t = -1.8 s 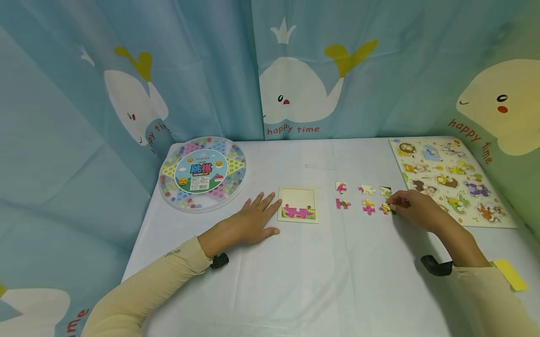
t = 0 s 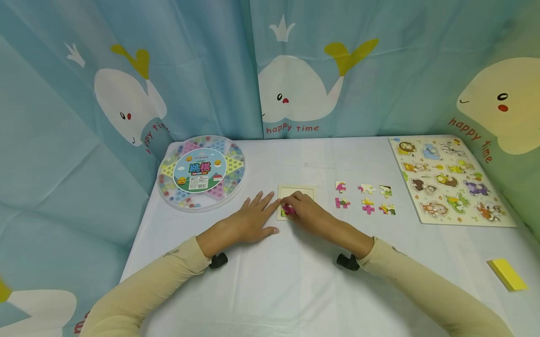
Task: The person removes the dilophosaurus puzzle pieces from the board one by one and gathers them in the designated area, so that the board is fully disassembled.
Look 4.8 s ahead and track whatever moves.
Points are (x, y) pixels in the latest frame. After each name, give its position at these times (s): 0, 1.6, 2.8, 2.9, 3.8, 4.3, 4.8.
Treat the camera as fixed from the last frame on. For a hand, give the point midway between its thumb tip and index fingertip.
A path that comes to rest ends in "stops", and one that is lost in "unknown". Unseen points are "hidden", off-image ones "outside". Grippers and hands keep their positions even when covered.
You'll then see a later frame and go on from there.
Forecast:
pink and green corner puzzle piece: (286, 211) (287, 211) (343, 219) (343, 219) hidden hidden hidden
right hand: (296, 210) (299, 207) (356, 215) (355, 215) (334, 203) (311, 212) (311, 214)

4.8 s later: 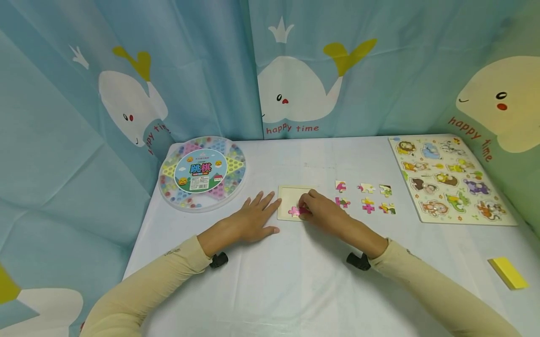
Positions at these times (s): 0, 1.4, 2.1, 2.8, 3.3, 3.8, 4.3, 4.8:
mostly pink puzzle piece: (296, 212) (342, 201) (369, 224) stops
right hand: (312, 214) (360, 202) (387, 223) (383, 222) (355, 204) (321, 207) (319, 212) (319, 211)

